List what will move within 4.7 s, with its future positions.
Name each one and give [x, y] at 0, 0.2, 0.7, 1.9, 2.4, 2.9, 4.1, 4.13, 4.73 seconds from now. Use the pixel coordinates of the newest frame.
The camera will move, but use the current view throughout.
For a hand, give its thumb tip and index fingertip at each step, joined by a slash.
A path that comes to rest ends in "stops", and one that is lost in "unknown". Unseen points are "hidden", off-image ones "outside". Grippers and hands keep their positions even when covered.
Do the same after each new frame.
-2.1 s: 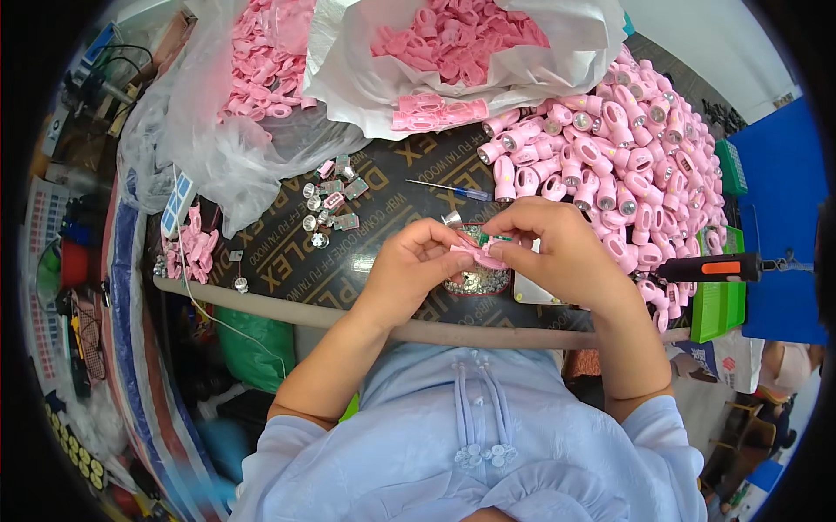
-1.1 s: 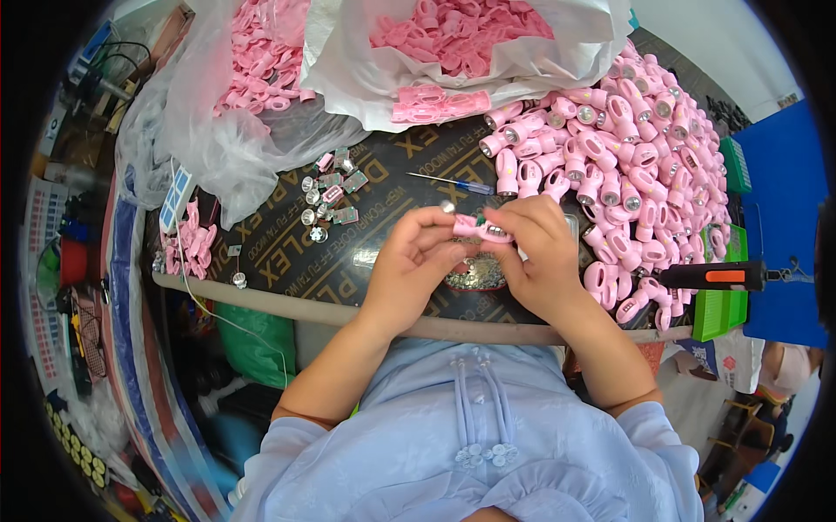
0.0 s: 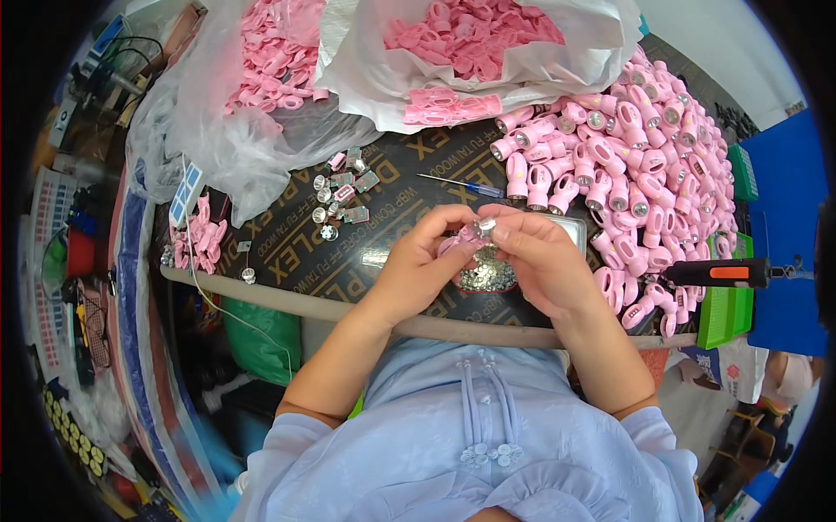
pink flashlight bottom shell: [457, 241] [453, 238] [454, 234] [451, 240] [445, 223] [469, 234] [475, 236] [475, 236] [490, 240]
circuit board with wired LED reflector: [473, 234] [472, 230] [474, 225] [463, 234] [459, 218] [479, 224] [478, 229] [478, 229] [495, 232]
shallow rectangular metal tin: [559, 253] [559, 253] [559, 253] [559, 253] [559, 253] [559, 253] [553, 258] [553, 258] [544, 266]
left hand: [471, 248]/[476, 221] [468, 241]/[471, 216] [462, 239]/[463, 235] [467, 247]/[467, 220] [457, 222]/[459, 207] [472, 227]/[481, 212] [460, 235]/[471, 219] [460, 235]/[471, 219] [477, 235]/[487, 221]
right hand: [498, 232]/[480, 217] [504, 232]/[488, 221] [493, 237]/[490, 223] [478, 242]/[483, 230] [538, 241]/[530, 212] [539, 298]/[530, 295] [550, 287]/[539, 281] [549, 288]/[538, 282] [528, 249]/[525, 239]

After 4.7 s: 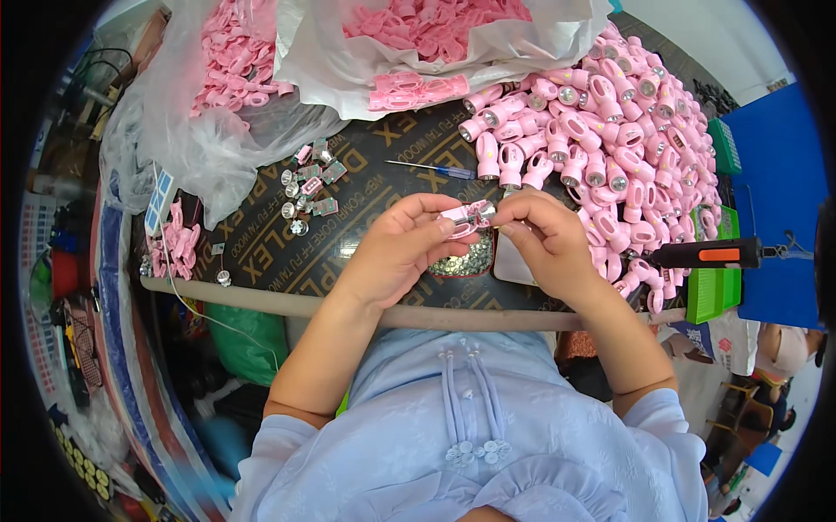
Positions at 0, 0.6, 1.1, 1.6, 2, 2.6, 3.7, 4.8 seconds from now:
pink flashlight bottom shell: [462, 223] [455, 219] [414, 184] [368, 186] [343, 195] [325, 188] [349, 204] [384, 213]
circuit board with wired LED reflector: [466, 215] [455, 211] [416, 175] [371, 178] [345, 188] [326, 181] [351, 197] hidden
pink flashlight top shell: hidden hidden hidden [385, 100] [399, 153] [385, 219] [390, 164] [378, 200]
tiny yellow switch button: hidden hidden [424, 190] [378, 190] [352, 199] [334, 192] [358, 209] [389, 216]
left hand: [448, 219]/[458, 204] [436, 210]/[453, 199] [396, 188]/[407, 166] [373, 208]/[368, 168] [343, 210]/[340, 174] [322, 203]/[317, 171] [349, 218]/[343, 182] [375, 224]/[368, 177]
right hand: [502, 230]/[499, 221] [482, 225]/[471, 216] [460, 194]/[435, 169] [387, 102]/[387, 90] [405, 137]/[397, 126] [396, 216]/[386, 197] [411, 181]/[396, 149] [404, 216]/[382, 182]

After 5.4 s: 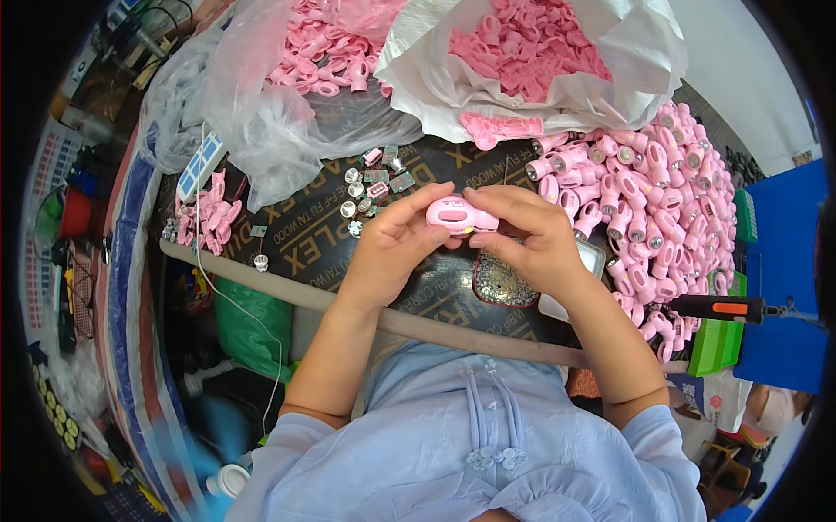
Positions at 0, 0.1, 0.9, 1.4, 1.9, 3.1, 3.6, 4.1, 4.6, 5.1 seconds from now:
pink flashlight bottom shell: [460, 228] [460, 229] [467, 234] [494, 235] [550, 239] [541, 246] [544, 241] [536, 246] [523, 237] [515, 242]
pink flashlight top shell: [460, 214] [460, 216] [467, 221] [494, 223] [552, 225] [543, 232] [546, 227] [540, 235] [526, 227] [517, 233]
tiny yellow switch button: [468, 230] [467, 230] [475, 234] [505, 235] [559, 240] [547, 243] [555, 242] [532, 240] hidden hidden
left hand: [444, 235]/[448, 188] [447, 234]/[448, 188] [433, 224]/[454, 192] [459, 220]/[482, 197] [507, 271]/[510, 266] [500, 233]/[507, 224] [505, 238]/[511, 218] [522, 256]/[544, 210] [519, 251]/[525, 219] [516, 235]/[519, 238]
right hand: [476, 247]/[470, 194] [474, 250]/[470, 195] [477, 246]/[477, 202] [498, 247]/[500, 204] [546, 252]/[561, 212] [538, 258]/[550, 213] [543, 248]/[557, 212] [546, 258]/[557, 218] [533, 238]/[534, 219] [533, 227]/[528, 228]

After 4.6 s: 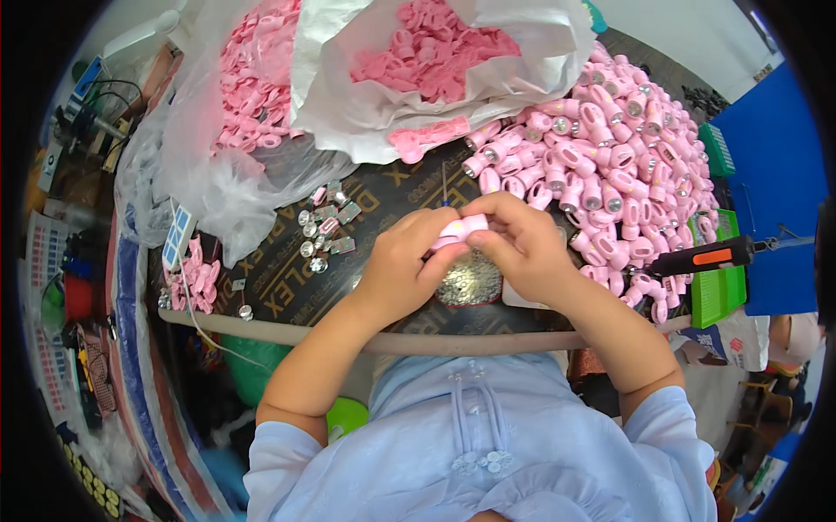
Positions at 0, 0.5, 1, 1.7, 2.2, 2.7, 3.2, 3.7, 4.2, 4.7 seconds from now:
circuit board with wired LED reflector: hidden hidden hidden hidden [455, 187] [479, 226] [483, 208] [434, 221] [442, 247] [440, 249]
pink flashlight bottom shell: hidden hidden hidden hidden hidden hidden [338, 182] [429, 244] [446, 259] [445, 257]
tangled circuit boards with LED reflectors: hidden hidden [330, 227] [398, 260] [372, 231] stops
left hand: [461, 251]/[456, 220] [458, 237]/[466, 237] [313, 196]/[316, 185] [408, 230]/[413, 223] [373, 175]/[373, 168] [308, 120]/[294, 101] [330, 179]/[336, 165] [415, 238]/[430, 223] [425, 242]/[441, 231] [427, 244]/[437, 232]
right hand: [470, 236]/[468, 217] [472, 224]/[469, 226] [632, 87]/[646, 79] [425, 247]/[407, 223] [464, 195]/[465, 175] [488, 222]/[477, 214] [492, 203]/[481, 191] [441, 232]/[436, 216] [452, 249]/[449, 238] [450, 248]/[443, 235]

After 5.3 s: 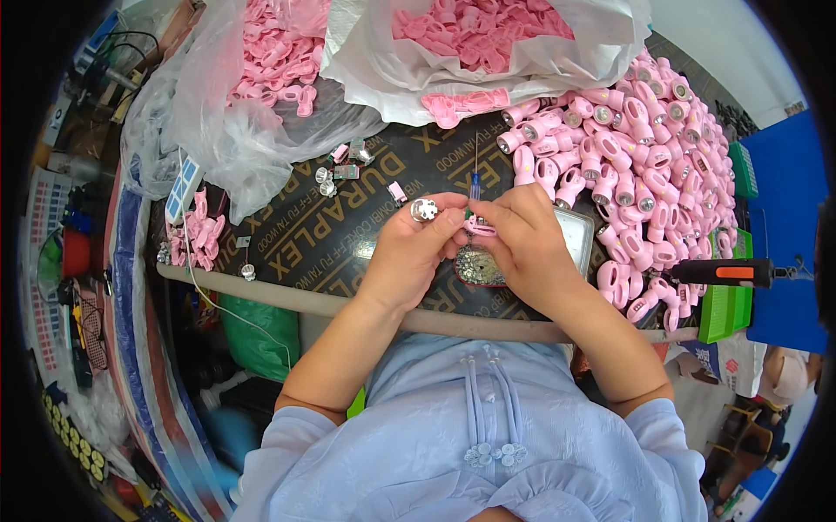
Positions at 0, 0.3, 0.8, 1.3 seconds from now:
pink flashlight bottom shell: [479, 228] [480, 230] [475, 265] [463, 240]
left hand: [455, 212]/[466, 203] [457, 214]/[466, 205] [475, 248]/[482, 233] [466, 228]/[477, 200]
right hand: [486, 240]/[480, 208] [485, 240]/[481, 211] [473, 238]/[463, 215] [500, 196]/[497, 205]

